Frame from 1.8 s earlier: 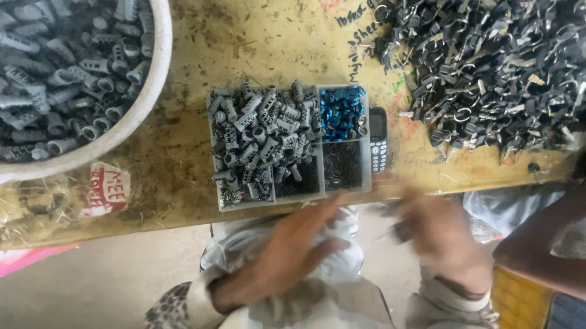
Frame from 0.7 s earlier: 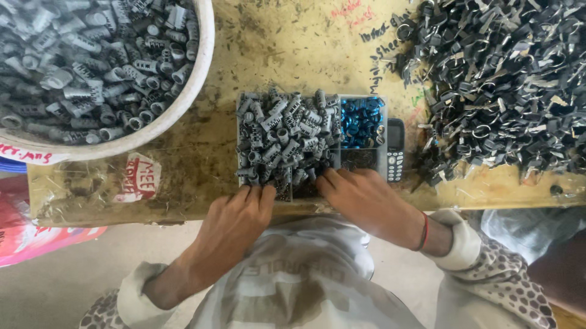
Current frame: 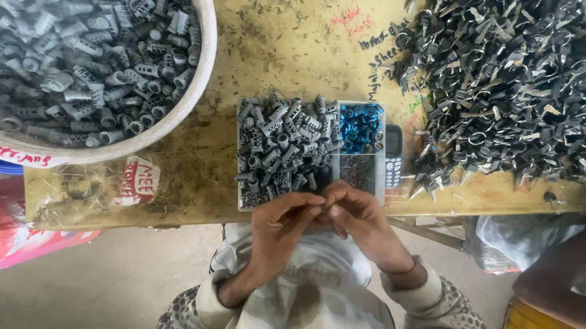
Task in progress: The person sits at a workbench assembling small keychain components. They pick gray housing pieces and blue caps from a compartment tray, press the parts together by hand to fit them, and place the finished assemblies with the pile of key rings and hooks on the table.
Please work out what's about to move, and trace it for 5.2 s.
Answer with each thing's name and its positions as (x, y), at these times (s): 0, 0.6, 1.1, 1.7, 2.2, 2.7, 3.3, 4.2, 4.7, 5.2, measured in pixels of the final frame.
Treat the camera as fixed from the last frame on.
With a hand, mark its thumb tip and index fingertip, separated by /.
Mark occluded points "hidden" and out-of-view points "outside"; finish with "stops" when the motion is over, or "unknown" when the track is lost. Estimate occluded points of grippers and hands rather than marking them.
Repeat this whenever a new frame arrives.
gray slotted cylinder housing: hidden hidden hidden hidden hidden hidden hidden (322, 196) (329, 231) (330, 236)
left hand: (316, 211)/(318, 200) (314, 213)/(315, 205) (324, 217)/(326, 209) (332, 214)/(334, 205) (334, 225)/(341, 218) (335, 234)/(340, 227) (325, 239)/(327, 233) (321, 249)/(324, 246) (317, 239)/(317, 236) (325, 243)/(320, 242)
right hand: (331, 210)/(325, 210) (332, 213)/(340, 194) (375, 192)/(370, 185) (357, 217)/(358, 208) (348, 233)/(349, 225) (350, 242)/(351, 231) (334, 240)/(336, 236) (318, 197)/(322, 187) (341, 236)/(327, 219) (361, 244)/(340, 233)

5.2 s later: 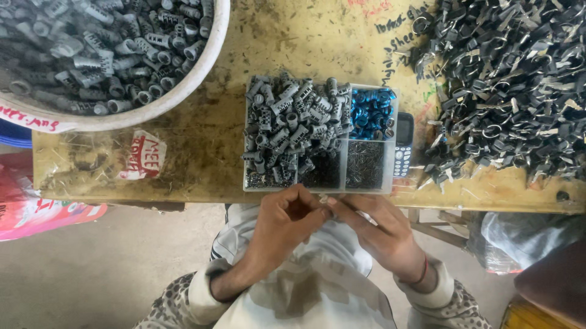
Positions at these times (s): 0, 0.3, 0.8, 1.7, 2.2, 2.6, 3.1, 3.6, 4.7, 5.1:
gray slotted cylinder housing: (330, 207) (331, 206) (299, 201) (319, 228) (324, 243) (327, 249) (319, 269) hidden (294, 235) (315, 218)
blue metal cap: hidden hidden hidden (332, 228) (330, 244) hidden hidden hidden (299, 234) (320, 217)
left hand: (324, 213)/(319, 213) (339, 219)/(338, 202) (294, 201)/(294, 188) (309, 234)/(315, 230) (306, 255)/(311, 251) (317, 260)/(327, 243) (314, 272)/(322, 255) (316, 267)/(320, 245) (293, 229)/(291, 212) (307, 214)/(307, 193)
right hand: (360, 217)/(339, 202) (336, 215)/(343, 194) (360, 113)/(368, 110) (342, 229)/(331, 210) (340, 248)/(332, 236) (328, 258)/(323, 233) (329, 275)/(320, 270) (324, 279)/(334, 263) (309, 222)/(306, 215) (390, 186)/(385, 175)

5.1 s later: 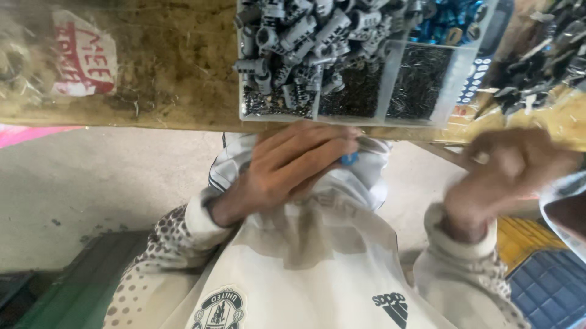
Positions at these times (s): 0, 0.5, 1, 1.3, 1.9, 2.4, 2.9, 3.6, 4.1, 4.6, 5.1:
bunch of black-headed keys: (524, 87) (524, 87) (524, 87) (510, 82) (417, 173) (526, 167) (519, 79) stops
gray slotted cylinder housing: (342, 160) (341, 124) (336, 122) (334, 122) (373, 163) (438, 114) (525, 48) stops
blue metal cap: (349, 158) (346, 123) (340, 120) (338, 121) (378, 164) (443, 110) (531, 36) stops
left hand: (343, 169)/(350, 143) (362, 124)/(377, 99) (370, 130)/(388, 108) (368, 133)/(390, 114) (409, 193)/(448, 175) (390, 191)/(403, 150) (274, 137)/(289, 112) (337, 133)/(340, 117) (382, 125)/(393, 106) (385, 134)/(402, 119) (380, 150)/(384, 139)
right hand: (482, 136)/(477, 117) (577, 72)/outside (563, 121)/(574, 111) (535, 84)/(559, 60) (474, 198)/(521, 190) (529, 178)/(567, 120) (392, 120)/(396, 99) (389, 101)/(383, 105) (406, 117)/(384, 127) (408, 126)/(390, 126) (409, 135)/(406, 108)

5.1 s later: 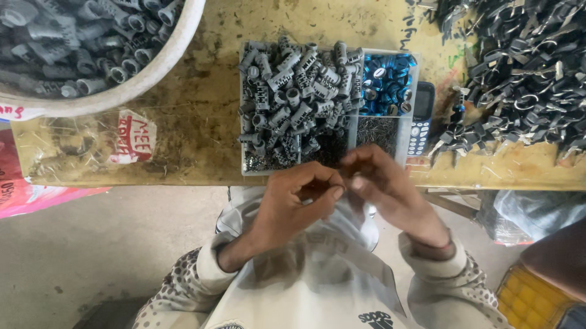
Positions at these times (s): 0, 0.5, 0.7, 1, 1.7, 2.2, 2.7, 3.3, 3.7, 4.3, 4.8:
gray slotted cylinder housing: hidden hidden hidden hidden hidden (312, 161) (320, 201) (314, 191) (326, 192) (323, 194) (336, 194)
blue metal cap: hidden hidden hidden hidden hidden hidden hidden hidden hidden (399, 96) (344, 193)
left hand: (335, 195)/(337, 187) (325, 184)/(324, 178) (337, 180)/(339, 172) (332, 178)/(338, 175) (318, 208)/(321, 201) (301, 208)/(305, 205) (304, 209)/(304, 207) (307, 204)/(303, 203) (327, 208)/(323, 186) (313, 212)/(320, 203) (323, 209)/(325, 202)
right hand: (355, 183)/(351, 165) (388, 149)/(390, 141) (360, 174)/(365, 166) (351, 189)/(355, 183) (332, 207)/(330, 200) (307, 166)/(314, 153) (319, 205)/(320, 189) (324, 196)/(318, 185) (325, 204)/(331, 182) (397, 105)/(398, 94) (355, 199)/(346, 184)

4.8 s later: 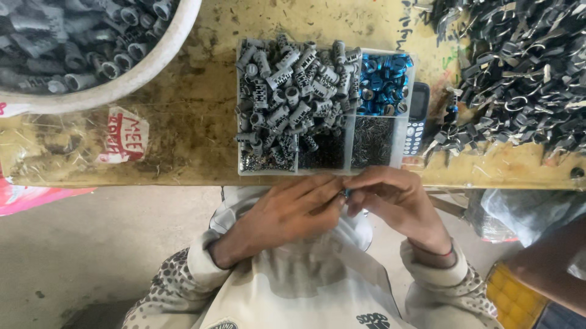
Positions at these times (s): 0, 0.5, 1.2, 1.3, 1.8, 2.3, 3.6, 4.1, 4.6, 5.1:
bunch of black-headed keys: (451, 139) (451, 139) (479, 173) (440, 201) (375, 207) (507, 165) (471, 145) stops
gray slotted cylinder housing: (341, 195) (330, 204) (340, 209) (347, 211) (347, 207) hidden (441, 145) stops
blue metal cap: (347, 194) (347, 200) (347, 209) (354, 211) (353, 208) hidden (450, 143) stops
left hand: (326, 209)/(329, 203) (342, 215)/(348, 191) (348, 215)/(358, 197) (364, 218)/(374, 199) (349, 224)/(358, 203) (283, 178)/(282, 170) (320, 199)/(329, 184) (331, 215)/(341, 197) (318, 206)/(323, 198) (324, 187)/(328, 177)
right hand: (359, 200)/(350, 185) (345, 201)/(348, 184) (547, 169)/(551, 156) (463, 218)/(473, 188) (390, 201)/(403, 192) (497, 185)/(528, 152) (347, 195)/(345, 193) (346, 209)/(344, 200) (373, 164)/(375, 156) (347, 188)/(351, 178)

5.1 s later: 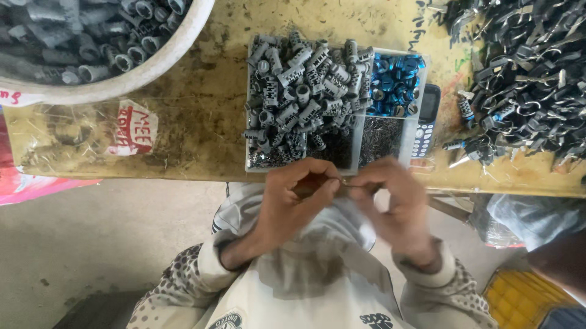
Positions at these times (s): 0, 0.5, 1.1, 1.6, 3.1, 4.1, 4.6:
gray slotted cylinder housing: hidden hidden (310, 164) (322, 203) (337, 217) (356, 198) (352, 202)
blue metal cap: hidden hidden hidden hidden (402, 90) (361, 200) (358, 199)
left hand: (331, 186)/(335, 177) (328, 197)/(331, 189) (309, 248)/(313, 243) (301, 228)/(301, 224) (329, 225)/(339, 218) (342, 211)/(346, 205) (343, 220)/(346, 215)
right hand: (354, 189)/(359, 178) (346, 195)/(352, 186) (305, 175)/(315, 157) (320, 218)/(326, 202) (399, 99)/(409, 92) (376, 207)/(361, 195) (367, 205)/(373, 197)

